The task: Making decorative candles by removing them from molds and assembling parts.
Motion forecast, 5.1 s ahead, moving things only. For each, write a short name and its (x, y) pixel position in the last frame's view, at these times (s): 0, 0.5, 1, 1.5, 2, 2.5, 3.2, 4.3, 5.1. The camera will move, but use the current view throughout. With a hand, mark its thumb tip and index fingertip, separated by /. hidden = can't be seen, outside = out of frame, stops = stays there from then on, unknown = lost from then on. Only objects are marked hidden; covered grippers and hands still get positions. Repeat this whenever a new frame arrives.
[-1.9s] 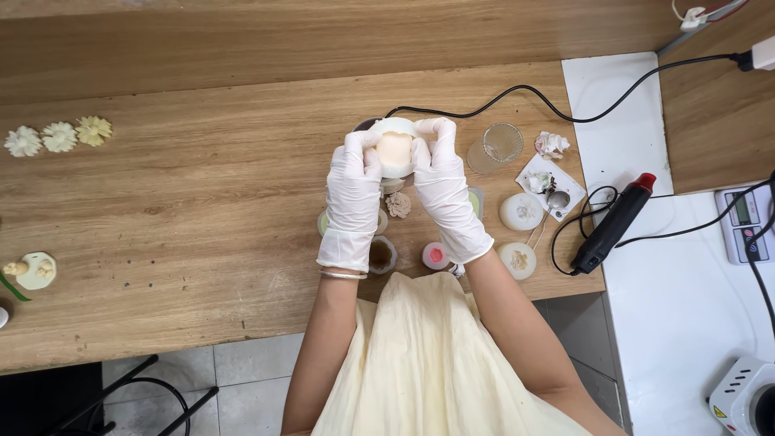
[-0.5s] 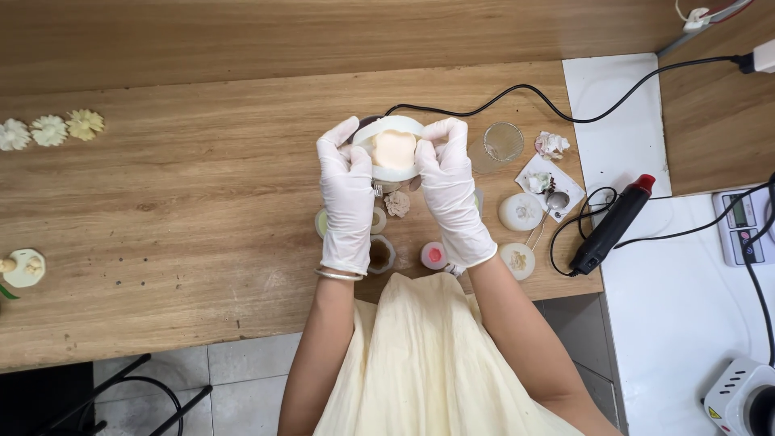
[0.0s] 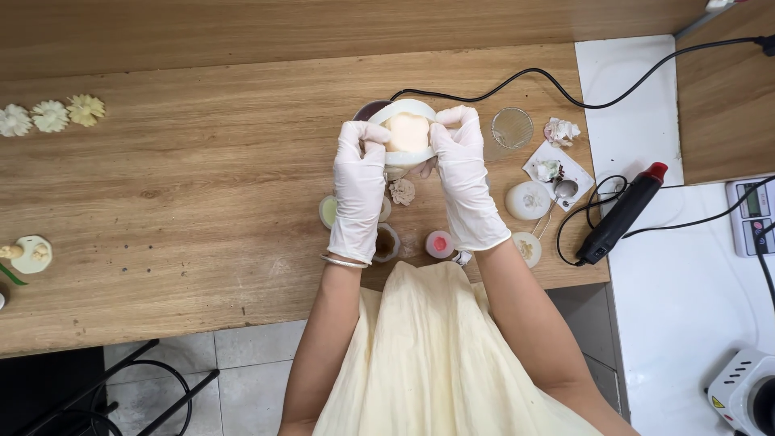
round white silicone flower mold: (404, 133) (405, 135) (409, 138) (416, 140) (418, 142) (404, 142) (395, 130) (361, 108) (270, 208)
peach open-petal flower candle: (407, 132) (406, 135) (411, 135) (420, 138) (425, 138) (406, 141) (395, 122) (406, 113) (400, 125)
left hand: (377, 136)/(381, 137) (378, 138)/(384, 128) (389, 152)/(388, 125) (405, 157)/(396, 128) (408, 165)/(385, 102) (378, 141)/(384, 116) (369, 125)/(370, 107) (374, 114)/(345, 77) (264, 207)/(248, 198)
right hand: (434, 125)/(439, 120) (432, 131)/(440, 123) (437, 135)/(436, 125) (448, 127)/(446, 120) (447, 121)/(440, 109) (433, 119)/(419, 112) (419, 106)/(402, 102) (418, 128)/(402, 100) (394, 150)/(403, 106)

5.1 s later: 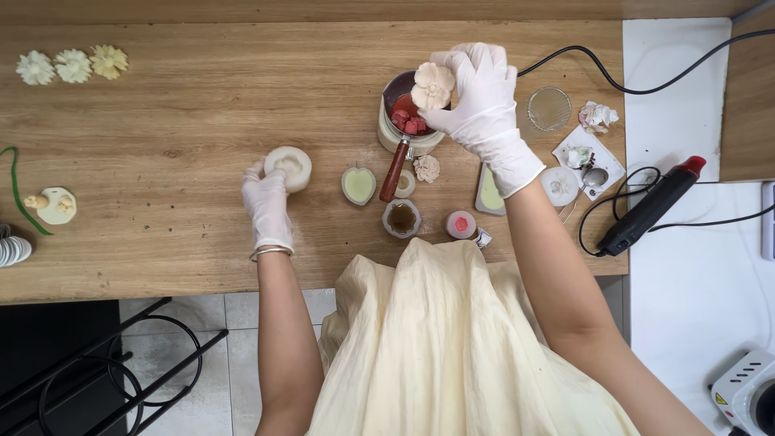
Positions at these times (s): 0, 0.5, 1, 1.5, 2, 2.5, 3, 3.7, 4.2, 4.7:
round white silicone flower mold: (287, 168) (315, 199) (309, 209) stops
peach open-petal flower candle: (432, 86) (416, 91) (418, 115) (474, 135) (439, 189) (415, 198) (367, 209) (226, 195) (224, 200) (228, 205)
left hand: (282, 166)/(265, 156) (308, 201)/(295, 183) (390, 174)/(338, 102) (439, 161)/(408, 97) (403, 144)/(426, 125) (402, 151)/(413, 132) (386, 156)/(392, 134) (255, 166)/(259, 162) (262, 166)/(260, 162) (290, 183)/(251, 164)
right hand: (423, 113)/(438, 64) (418, 119)/(434, 64) (442, 105)/(422, 101) (519, 100)/(448, 100) (425, 171)/(451, 108) (429, 190)/(458, 101) (472, 177)/(467, 140) (463, 192)/(462, 169) (462, 196)/(458, 176) (463, 194)/(457, 176)

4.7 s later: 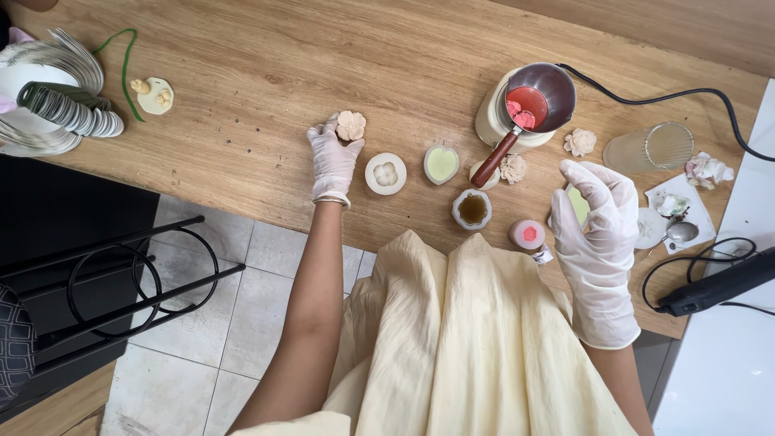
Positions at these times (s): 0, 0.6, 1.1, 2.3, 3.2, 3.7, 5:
round white silicone flower mold: (385, 173) (385, 168) (392, 172) outside hidden hidden hidden
left hand: (363, 141)/(335, 111) (382, 166)/(365, 162) (367, 166)/(376, 159) outside unknown
right hand: (560, 195)/(567, 173) (548, 190)/(559, 166) (539, 196)/(550, 169) (555, 127)/(649, 50) unknown

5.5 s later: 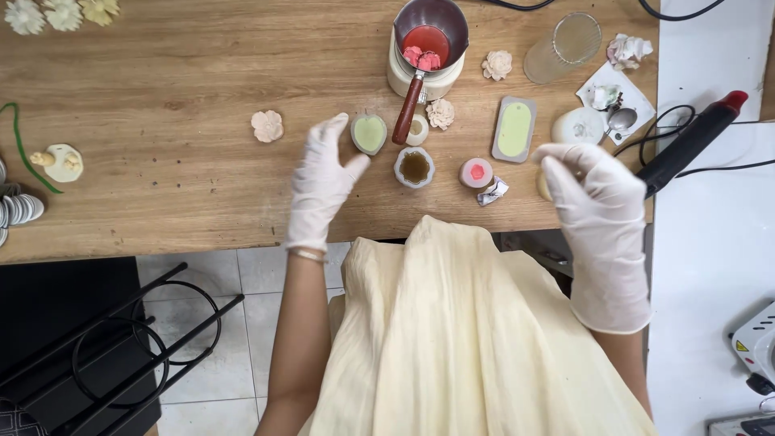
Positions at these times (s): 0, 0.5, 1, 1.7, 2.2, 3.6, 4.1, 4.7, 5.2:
cream ruffled flower candle: (441, 114) (441, 114) (441, 114) (441, 114) (441, 114) (579, 134) (568, 140) (545, 117) (532, 124)
left hand: (366, 159)/(343, 116) (382, 154)/(375, 115) (388, 156)/(368, 112) (376, 161)/(365, 106) (466, 164)/(467, 141) (597, 154)/(597, 94) (579, 144)/(588, 99) (560, 158)/(565, 73) (561, 156)/(544, 92)
right hand: (546, 160)/(545, 149) (552, 182)/(551, 167) (590, 180)/(593, 165) (586, 185)/(591, 169) (577, 183)/(584, 171) (632, 137)/(610, 120) (624, 144)/(603, 125) (566, 149)/(590, 104) (560, 155)/(577, 113)

